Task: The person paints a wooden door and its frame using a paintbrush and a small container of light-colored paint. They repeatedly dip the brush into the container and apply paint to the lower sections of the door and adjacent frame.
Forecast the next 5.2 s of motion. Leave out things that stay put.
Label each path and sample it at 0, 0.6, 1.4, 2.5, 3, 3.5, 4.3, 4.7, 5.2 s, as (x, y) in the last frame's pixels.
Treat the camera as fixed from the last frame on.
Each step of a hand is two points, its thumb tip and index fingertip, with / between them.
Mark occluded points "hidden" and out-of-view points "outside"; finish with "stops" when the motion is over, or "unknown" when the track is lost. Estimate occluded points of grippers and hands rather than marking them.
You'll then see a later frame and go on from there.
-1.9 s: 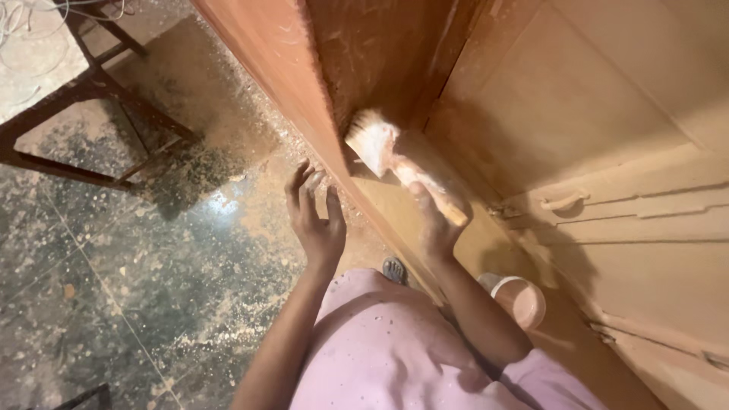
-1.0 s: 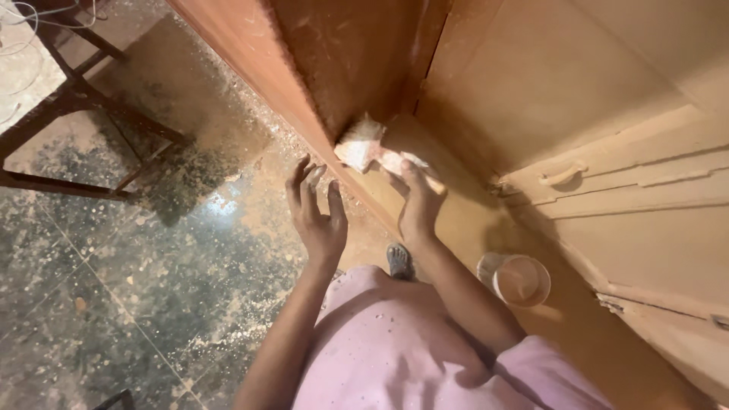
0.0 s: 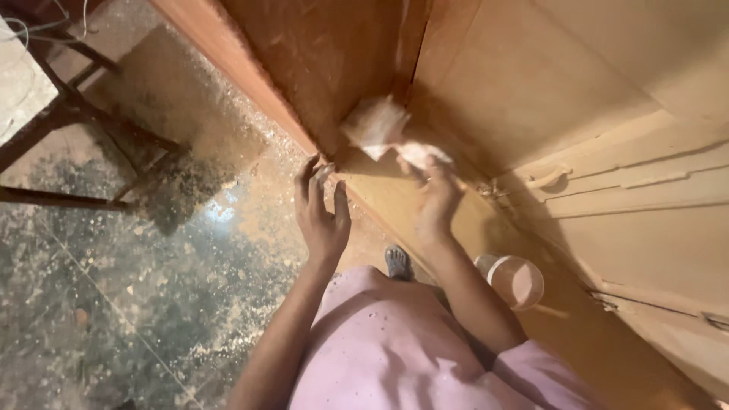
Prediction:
wooden-handled paintbrush: (395, 142) (403, 136) (414, 131) (378, 157) (403, 128) (357, 183) (390, 150) (356, 183) (394, 149)
left hand: (339, 184)/(331, 165) (364, 182)/(355, 166) (363, 183)/(357, 167) (362, 185)/(353, 167) (342, 187)/(335, 171) (301, 185)/(288, 170) (333, 197)/(319, 177) (337, 195)/(320, 173) (340, 197)/(324, 175)
right hand: (430, 161)/(425, 151) (425, 141)/(426, 135) (418, 157)/(416, 149) (379, 181)/(378, 170) (409, 153)/(406, 141) (379, 217)/(376, 207) (398, 165)/(396, 157) (366, 199)/(364, 191) (397, 166)/(396, 159)

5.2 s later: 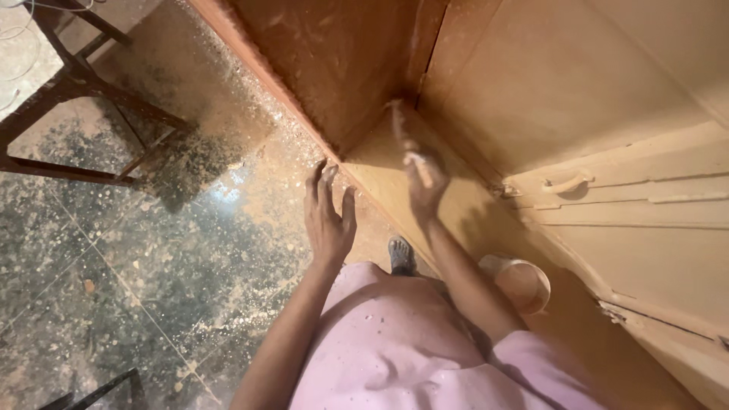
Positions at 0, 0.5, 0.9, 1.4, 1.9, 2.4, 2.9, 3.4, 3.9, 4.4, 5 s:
wooden-handled paintbrush: (408, 142) (407, 148) (382, 162) (413, 132) (404, 143) (416, 142) (502, 239) (540, 375) (569, 365) (574, 360) (550, 364)
left hand: (349, 189)/(333, 165) (352, 193)/(339, 170) (353, 192)/(341, 169) (354, 194)/(343, 172) (355, 195)/(344, 175) (358, 196)/(351, 176) (343, 190)/(345, 173) (384, 266)/(388, 252) (449, 324)/(451, 308) (470, 345)/(471, 327) (477, 338)/(484, 319)
right hand: (409, 160)/(409, 153) (410, 162)/(408, 157) (387, 176)/(387, 169) (416, 155)/(414, 147) (403, 163)/(403, 156) (424, 149)/(425, 145) (533, 269)/(533, 260) (554, 391)/(563, 394) (570, 356)/(578, 354) (571, 365)/(587, 360) (552, 371)/(558, 367)

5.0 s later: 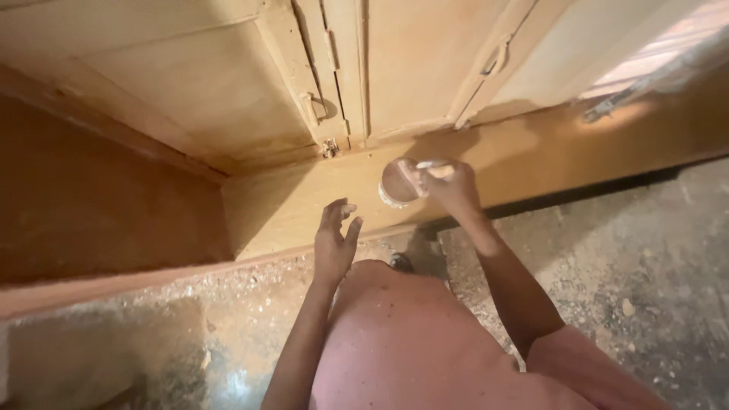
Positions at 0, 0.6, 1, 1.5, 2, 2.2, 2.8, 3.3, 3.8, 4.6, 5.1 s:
wooden-handled paintbrush: (419, 173) (382, 230) (422, 210) (445, 212) (436, 192) (394, 161) (430, 167) (140, 199) outside outside hidden
left hand: (360, 218)/(351, 205) (323, 235)/(316, 216) (335, 236)/(328, 218) (346, 236)/(338, 223) (330, 252)/(310, 220) (381, 290)/(344, 242) (188, 402)/(126, 355) outside outside outside outside
right hand: (422, 175)/(425, 168) (384, 255)/(379, 243) (445, 219)/(447, 212) (480, 219)/(478, 214) (480, 196)/(470, 191) (472, 191)/(460, 187) (472, 190)/(461, 184) (193, 270)/(199, 237) outside outside unknown

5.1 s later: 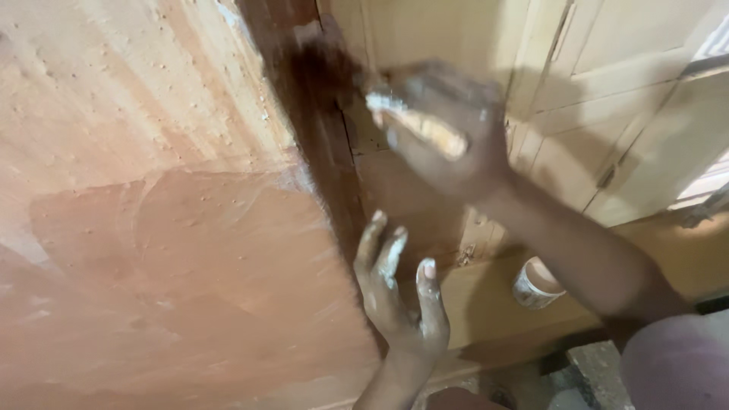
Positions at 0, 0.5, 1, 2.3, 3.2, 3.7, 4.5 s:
wooden-handled paintbrush: (367, 91) (363, 114) (373, 207) (413, 202) (400, 233) (405, 275) (401, 304)
left hand: (421, 261)/(398, 233) (422, 257)/(400, 228) (405, 300)/(389, 274) (453, 277)/(434, 261) (457, 283)/(441, 266) (446, 320)/(427, 297) (435, 360)/(418, 336)
right hand: (381, 118)/(385, 85) (384, 163)/(372, 145) (394, 257)/(384, 244) (433, 234)/(430, 227) (423, 270)/(420, 257) (419, 298)/(412, 285) (414, 325)/(402, 308)

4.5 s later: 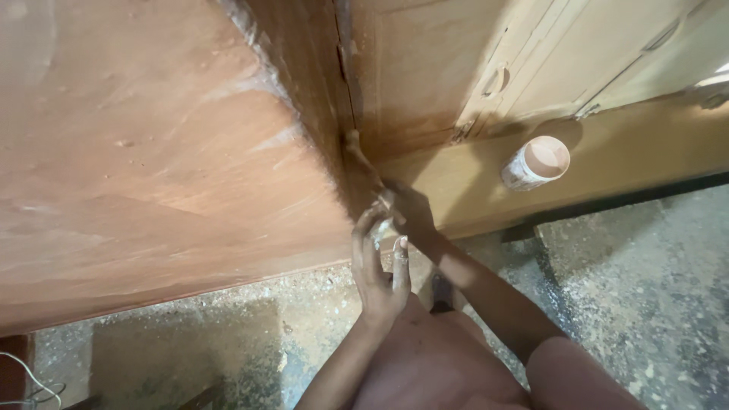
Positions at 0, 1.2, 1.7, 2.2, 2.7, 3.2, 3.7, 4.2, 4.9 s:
wooden-handled paintbrush: (375, 180) (386, 183) (408, 170) (420, 151) (403, 138) (421, 83) (389, 115) (392, 63) (387, 101)
left hand: (400, 239)/(386, 215) (412, 258)/(403, 234) (422, 253)/(414, 227) (437, 221)/(424, 194) (434, 201)/(422, 184) (429, 188)/(404, 164) (409, 180)/(392, 155) (399, 161)/(382, 136) (380, 189)/(365, 167)
right hand: (386, 203)/(375, 184) (394, 204)/(392, 189) (418, 194)/(421, 175) (423, 176)/(423, 161) (421, 185)/(405, 173) (436, 118)/(430, 106) (406, 154)/(394, 142) (409, 105)/(393, 105) (402, 151)/(390, 135)

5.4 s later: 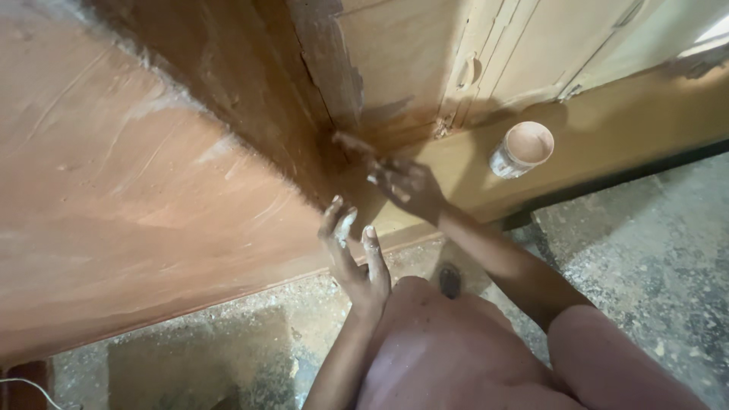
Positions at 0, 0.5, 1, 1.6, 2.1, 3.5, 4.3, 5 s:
wooden-handled paintbrush: (370, 161) (376, 171) (390, 163) (365, 181) (386, 179) (426, 163) (438, 161) (400, 177)
left hand: (367, 229)/(353, 211) (389, 245)/(372, 224) (404, 255)/(389, 232) (409, 262)/(398, 238) (416, 264)/(406, 238) (442, 241)/(432, 218) (452, 241)/(443, 221) (429, 254)/(421, 233)
right hand: (381, 177)/(370, 172) (383, 204)/(377, 189) (393, 181)/(387, 171) (370, 198)/(367, 187) (384, 195)/(387, 187) (418, 182)/(421, 170) (435, 176)/(440, 165) (403, 188)/(401, 179)

